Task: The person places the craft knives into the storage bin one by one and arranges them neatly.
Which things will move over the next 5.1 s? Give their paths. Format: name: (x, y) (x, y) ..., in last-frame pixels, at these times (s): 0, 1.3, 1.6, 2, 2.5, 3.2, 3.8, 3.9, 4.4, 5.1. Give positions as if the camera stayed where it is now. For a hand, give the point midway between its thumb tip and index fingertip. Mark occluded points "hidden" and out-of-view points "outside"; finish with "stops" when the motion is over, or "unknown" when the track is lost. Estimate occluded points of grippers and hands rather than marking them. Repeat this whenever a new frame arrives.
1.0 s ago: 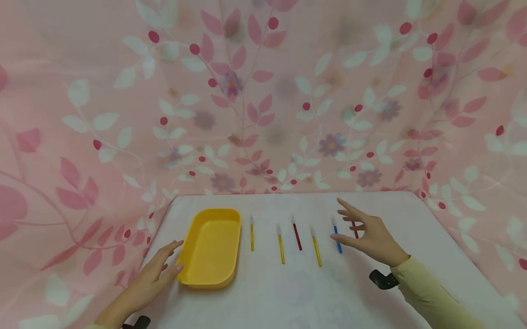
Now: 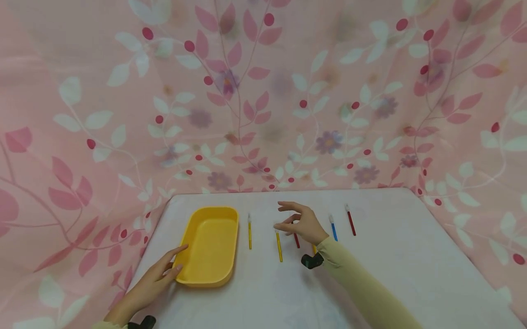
yellow craft knife: (249, 233) (249, 233) (249, 233) (249, 233) (252, 232) (250, 233) (247, 219) (244, 218) (223, 221) (203, 233)
right hand: (275, 216) (245, 223) (243, 225) (241, 228) (244, 227) (244, 225) (240, 211) (237, 209) (214, 212) (198, 225)

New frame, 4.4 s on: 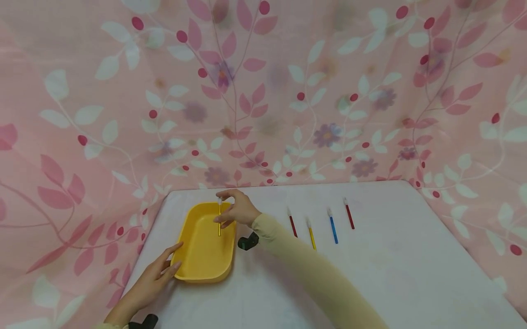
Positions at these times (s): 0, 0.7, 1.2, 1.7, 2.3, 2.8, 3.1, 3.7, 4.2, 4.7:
yellow craft knife: (220, 218) (201, 229) (196, 238) stops
right hand: (212, 209) (195, 221) (192, 225) (191, 231) (191, 231) (189, 218) (186, 206) (219, 197) (252, 198) (266, 210)

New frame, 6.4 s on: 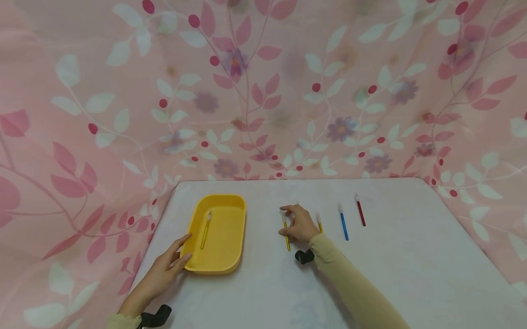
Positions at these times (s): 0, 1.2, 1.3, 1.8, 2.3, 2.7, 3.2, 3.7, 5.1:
yellow craft knife: (286, 232) (286, 232) (286, 232) (289, 232) (283, 233) (271, 226) (252, 219) (235, 214) (214, 223)
right hand: (278, 221) (279, 222) (279, 222) (280, 221) (274, 222) (262, 213) (246, 204) (230, 201) (209, 212)

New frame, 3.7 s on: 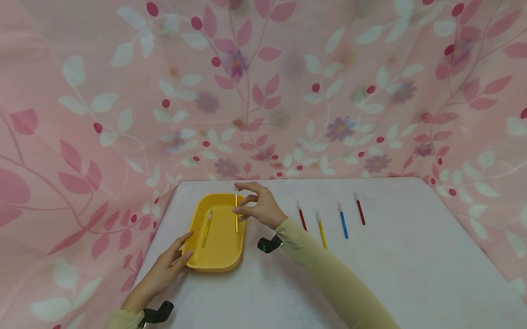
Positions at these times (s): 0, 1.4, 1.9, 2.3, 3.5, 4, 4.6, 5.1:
yellow craft knife: (236, 211) (215, 221) (212, 226) stops
right hand: (231, 199) (210, 210) (208, 215) (207, 217) (207, 220) (208, 218) (206, 207) (205, 198)

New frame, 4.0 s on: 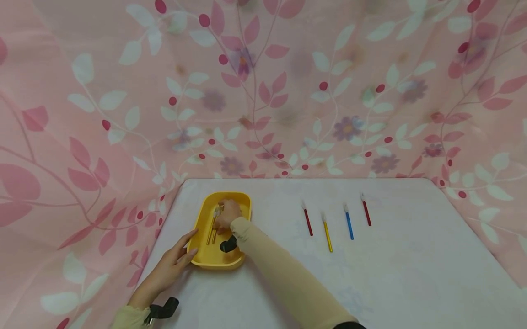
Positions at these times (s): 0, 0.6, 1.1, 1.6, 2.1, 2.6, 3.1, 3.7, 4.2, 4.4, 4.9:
right hand: (213, 216) (211, 206) (211, 196) (216, 193) (238, 190) (271, 187) (293, 190) (304, 199) (305, 207) stops

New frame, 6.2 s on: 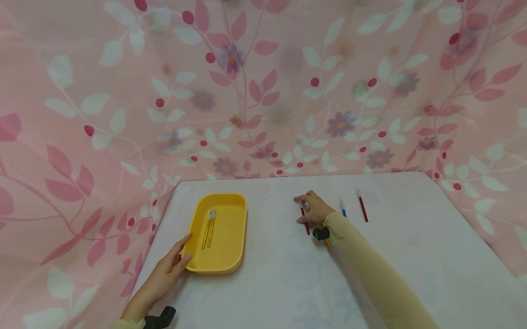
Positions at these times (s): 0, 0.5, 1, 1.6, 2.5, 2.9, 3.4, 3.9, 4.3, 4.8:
red craft knife: (304, 218) (305, 218) (306, 217) (302, 217) (282, 210) (268, 211) (249, 215) (233, 218) (227, 217) (221, 220)
right hand: (294, 211) (296, 211) (297, 209) (294, 208) (274, 199) (259, 199) (239, 204) (226, 206) (220, 207) (215, 210)

